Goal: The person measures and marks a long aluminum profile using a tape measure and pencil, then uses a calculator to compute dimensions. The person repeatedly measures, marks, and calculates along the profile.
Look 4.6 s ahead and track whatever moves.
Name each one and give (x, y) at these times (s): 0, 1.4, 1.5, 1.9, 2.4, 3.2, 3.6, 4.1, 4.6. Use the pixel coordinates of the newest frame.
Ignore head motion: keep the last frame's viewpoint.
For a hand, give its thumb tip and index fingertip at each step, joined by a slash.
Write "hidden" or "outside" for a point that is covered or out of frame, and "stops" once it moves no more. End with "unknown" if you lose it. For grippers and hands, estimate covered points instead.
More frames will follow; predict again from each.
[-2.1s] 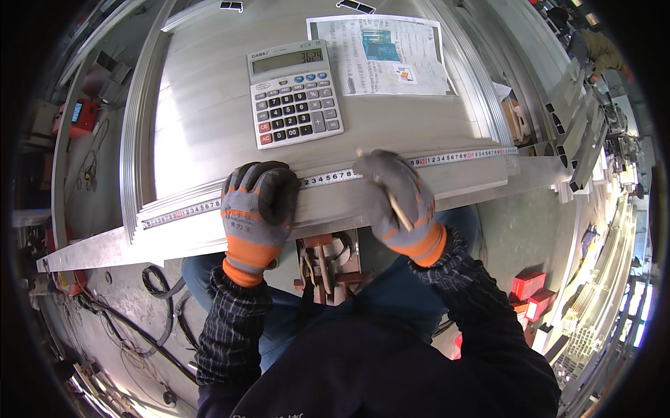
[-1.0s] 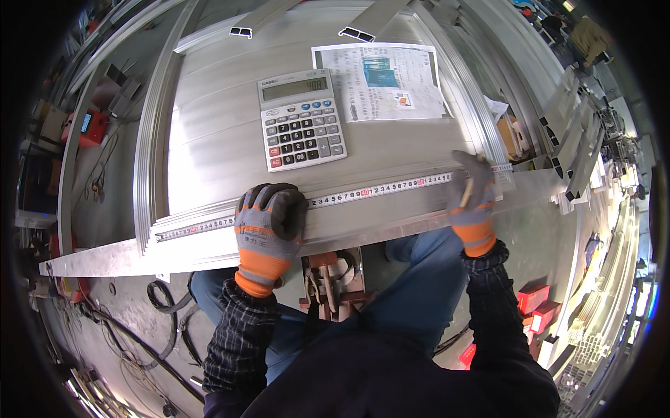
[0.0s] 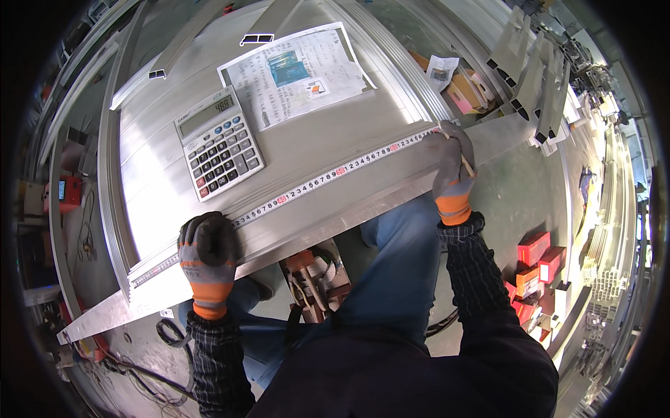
wooden pencil: (461, 157) (410, 186) (410, 185) (413, 181) (411, 182) (378, 199) (377, 195) stops
right hand: (448, 147)/(443, 131) (397, 178)/(395, 172) (398, 177)/(396, 172) (400, 174)/(396, 165) (396, 175)/(394, 167) (367, 196)/(361, 188) (364, 194)/(360, 187) stops

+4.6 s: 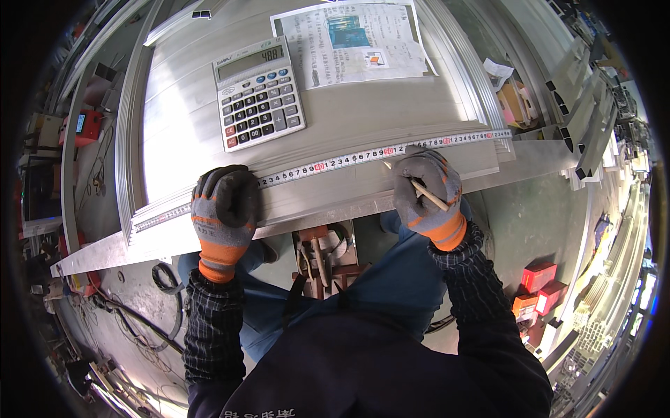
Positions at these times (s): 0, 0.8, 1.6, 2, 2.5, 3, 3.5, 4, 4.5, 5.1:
wooden pencil: (416, 185) (419, 184) (434, 168) (440, 164) (444, 162) (443, 164) (440, 165) (441, 164) (443, 161) (447, 161)
white measuring tape strip: (299, 171) (301, 172) (305, 164) (316, 158) (320, 157) (318, 157) (316, 158) (316, 158) (320, 155) (322, 154)
left hand: (247, 187)/(247, 177) (249, 189)/(248, 174) (223, 273)/(214, 264) (216, 274)/(208, 266) (216, 274)/(208, 267) (216, 273)/(209, 267) (215, 274)/(208, 267) (215, 275)/(207, 267) (216, 275)/(209, 267) (235, 271)/(220, 259)
right hand: (403, 179)/(402, 171) (406, 176)/(406, 169) (420, 159)/(417, 151) (424, 155)/(423, 146) (428, 154)/(427, 145) (424, 154)/(425, 145) (422, 154)/(426, 146) (425, 155)/(426, 145) (428, 151)/(428, 143) (430, 151)/(431, 142)

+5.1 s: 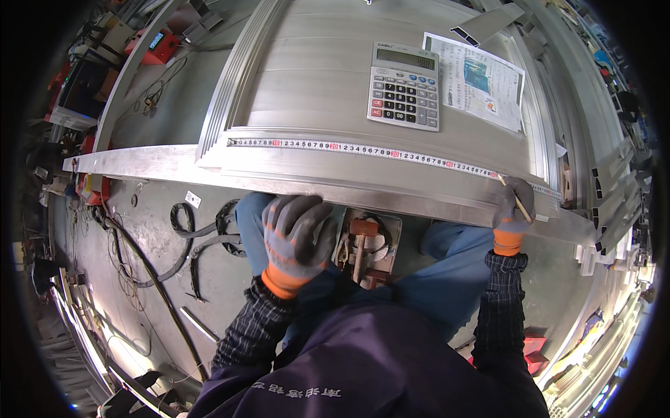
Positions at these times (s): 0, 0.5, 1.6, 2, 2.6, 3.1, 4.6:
wooden pencil: (516, 200) (515, 200) (514, 202) (513, 202) (450, 206) (443, 200) (490, 213)
left hand: (329, 224)/(327, 206) (336, 174)/(334, 148) (290, 142)/(287, 133) stops
right hand: (508, 188)/(509, 181) (507, 189)/(508, 181) (507, 191)/(508, 183) (506, 191)/(506, 182) (436, 208)/(434, 185) (423, 207)/(425, 183) (470, 213)/(481, 194)

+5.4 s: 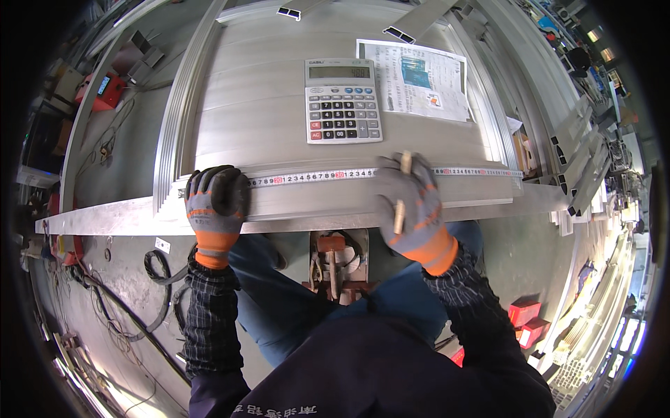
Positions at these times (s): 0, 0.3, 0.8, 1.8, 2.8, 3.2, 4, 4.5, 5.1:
wooden pencil: (402, 193) (326, 153) (333, 151) (348, 134) (381, 139) (388, 141) (354, 145) (434, 131) (427, 134)
white measuring tape strip: (366, 172) (408, 172) (410, 172) (339, 177) (368, 176) (366, 174) (338, 180) (365, 178) (366, 178)
right hand: (379, 198)/(379, 177) (302, 174)/(316, 146) (317, 168)/(322, 140) (344, 149)/(335, 128) (372, 147)/(367, 130) (376, 144)/(369, 130) (342, 159)/(336, 124) (420, 132)/(416, 125) (412, 142)/(417, 132)

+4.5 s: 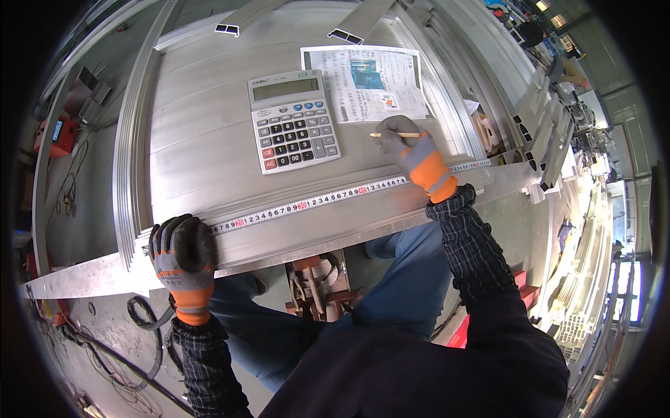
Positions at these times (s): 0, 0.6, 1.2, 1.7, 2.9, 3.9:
wooden pencil: (396, 135) (389, 137) (396, 137) (404, 135) (323, 171) (317, 173)
white measuring tape strip: (332, 198) (333, 197) (335, 197) (336, 197) (308, 204) (303, 204)
right hand: (382, 138)/(377, 130) (374, 149)/(378, 137) (377, 148)/(381, 137) (390, 136)/(387, 132) (316, 193)/(308, 162) (307, 200)/(301, 163)

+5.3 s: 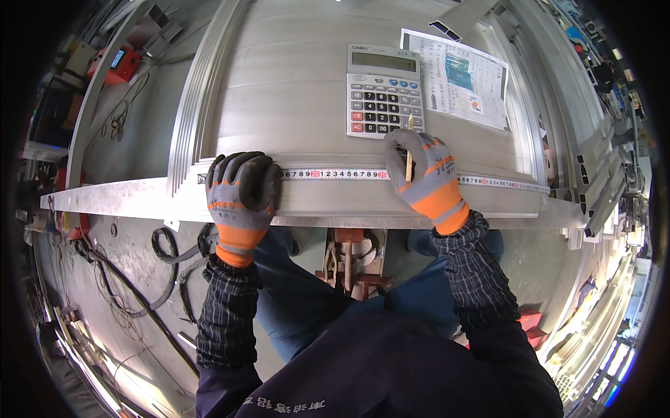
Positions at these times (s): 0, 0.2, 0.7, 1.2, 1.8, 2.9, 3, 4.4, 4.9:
wooden pencil: (409, 149) (409, 149) (389, 148) (407, 140) (440, 128) (386, 125) (388, 125) (413, 113) (389, 102)
white measuring tape strip: (382, 175) (383, 175) (368, 176) (388, 177) (412, 178) (383, 179) (383, 179) (412, 177) (413, 178)
right hand: (388, 156)/(391, 141) (389, 153)/(391, 143) (375, 157)/(374, 143) (393, 155)/(389, 126) (425, 129)/(425, 115) (382, 139)/(384, 117) (384, 136)/(385, 115) (400, 129)/(404, 103) (384, 117)/(398, 90)

